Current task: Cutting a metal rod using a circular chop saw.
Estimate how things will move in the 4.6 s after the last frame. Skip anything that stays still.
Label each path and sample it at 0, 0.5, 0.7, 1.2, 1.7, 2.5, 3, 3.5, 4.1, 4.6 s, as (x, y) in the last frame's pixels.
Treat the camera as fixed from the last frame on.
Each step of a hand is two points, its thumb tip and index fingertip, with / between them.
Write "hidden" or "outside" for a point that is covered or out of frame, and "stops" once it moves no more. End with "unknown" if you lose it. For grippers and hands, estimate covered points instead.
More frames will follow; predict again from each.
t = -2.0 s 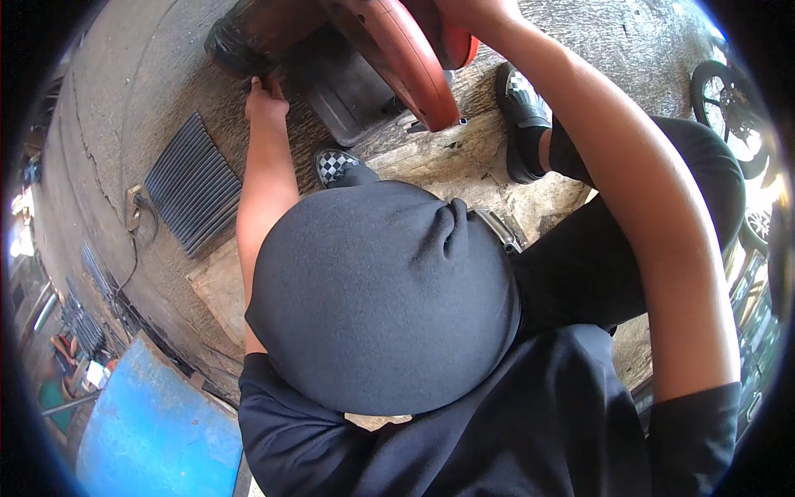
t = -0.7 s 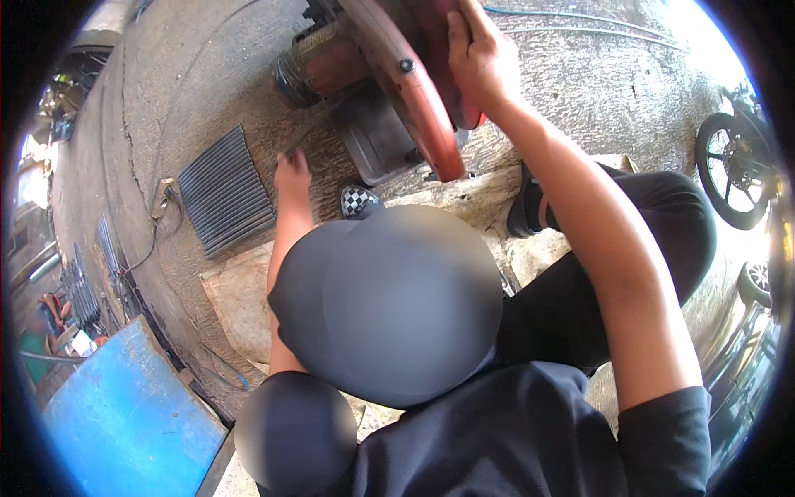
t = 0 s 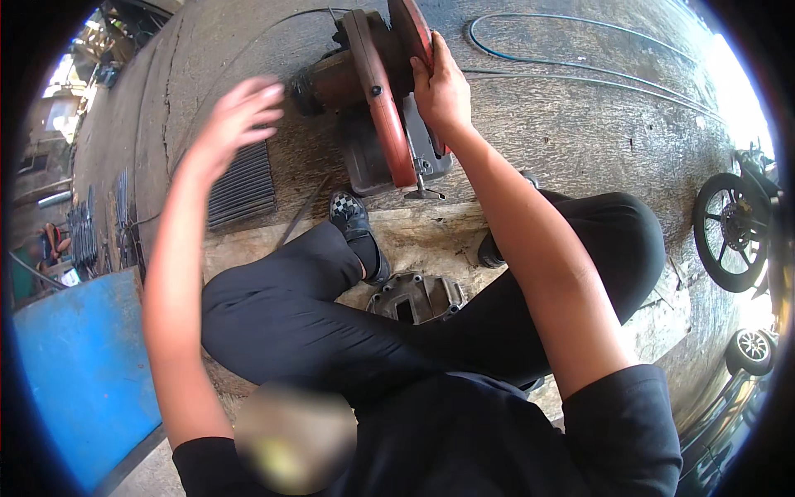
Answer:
left hand: (276, 90)/(274, 83) (395, 98)/(369, 64) (400, 96)/(373, 62) (399, 98)/(373, 64) stops
right hand: (413, 60)/(436, 35) (438, 208)/(445, 207) (418, 198)/(419, 198) (417, 200)/(445, 189) (417, 190)/(411, 194) (417, 196)/(430, 186) (411, 191)/(420, 189) (416, 188)/(420, 192) (422, 186)/(431, 188) (408, 198)/(423, 184)

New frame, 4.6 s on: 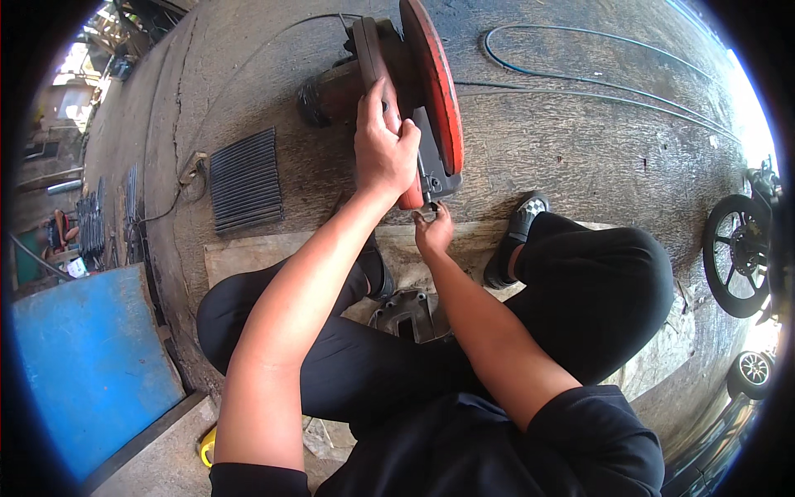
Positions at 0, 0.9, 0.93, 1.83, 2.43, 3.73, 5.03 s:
metal vise screw crank: (431, 207) (430, 208) (430, 210) (424, 208) (427, 206) (439, 214) (448, 205)
right hand: (419, 214)/(435, 200) (427, 208)/(432, 206) (432, 209)/(434, 208) (422, 210)/(433, 203) (421, 209)/(435, 202) (438, 199)/(449, 198) (454, 201)/(470, 190)

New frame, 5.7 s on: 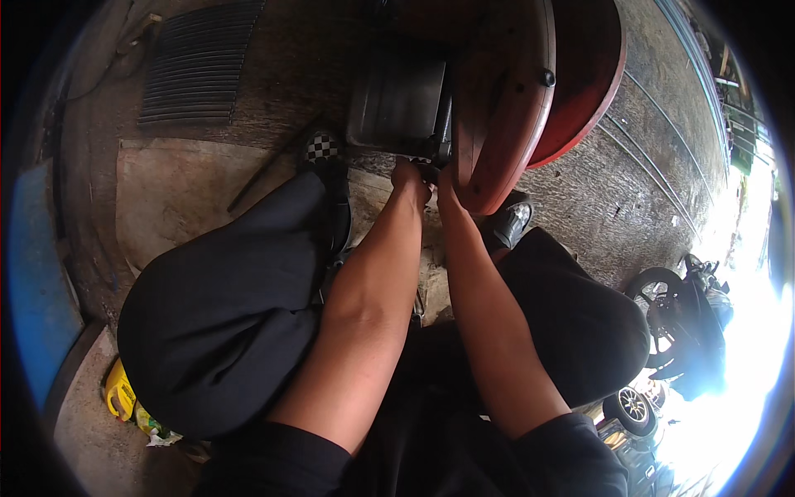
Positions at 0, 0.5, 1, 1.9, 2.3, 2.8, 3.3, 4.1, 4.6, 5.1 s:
red circular chop saw: (497, 56) (497, 56) (497, 56) (497, 56) (497, 56) (507, 22) (550, 4) outside (516, 11) (511, 20)
metal vise screw crank: (426, 169) (424, 170) (448, 173) (465, 188) (471, 193) (487, 201) (480, 201) stops
left hand: (407, 154)/(418, 151) (397, 155)/(411, 155) (434, 163)/(428, 162) (446, 169)/(425, 141) (464, 70)/(456, 89) (527, 93)/(513, 62) outside (582, 19)/(534, 3) (552, 83)/(518, 72) (534, 109)/(509, 79)
right hand: (442, 155)/(460, 154) (462, 154)/(468, 160) (464, 164)/(449, 169) (477, 153)/(481, 163) (440, 172)/(428, 165) (444, 161)/(424, 162) (520, 170)/(501, 167) (601, 13)/outside (583, 43)/(607, 24) (578, 61)/(600, 41)

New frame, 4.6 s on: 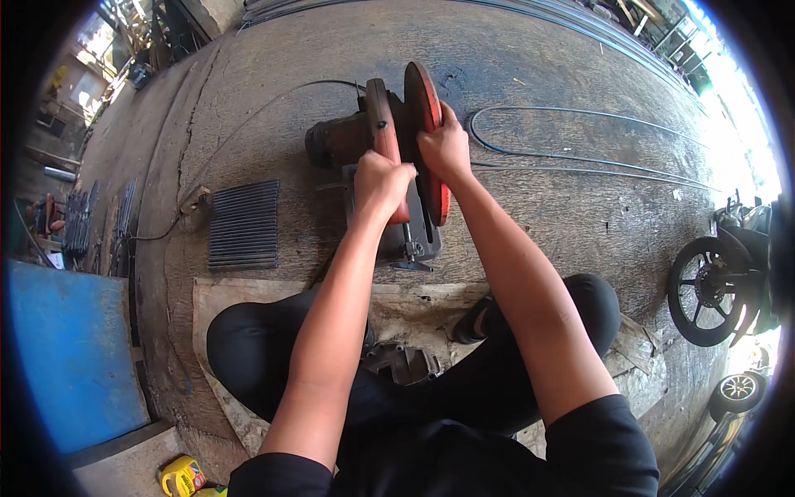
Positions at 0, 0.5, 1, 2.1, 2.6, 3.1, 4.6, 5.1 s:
red circular chop saw: (389, 139) (388, 145) (388, 146) (390, 155) (390, 158) (390, 162) stops
left hand: (406, 171)/(393, 176) (407, 190)/(392, 183) (408, 201)/(393, 188) (410, 211)/(397, 200) (408, 215)/(394, 202) (410, 218)/(395, 202) (409, 224)/(393, 207) (410, 224)/(395, 211)
right hand: (423, 132)/(437, 103) (425, 145)/(438, 119) (425, 152)/(441, 127) (428, 164)/(443, 135) (426, 168)/(438, 146) (426, 173)/(440, 149) (425, 180)/(443, 154) (425, 183)/(443, 157)

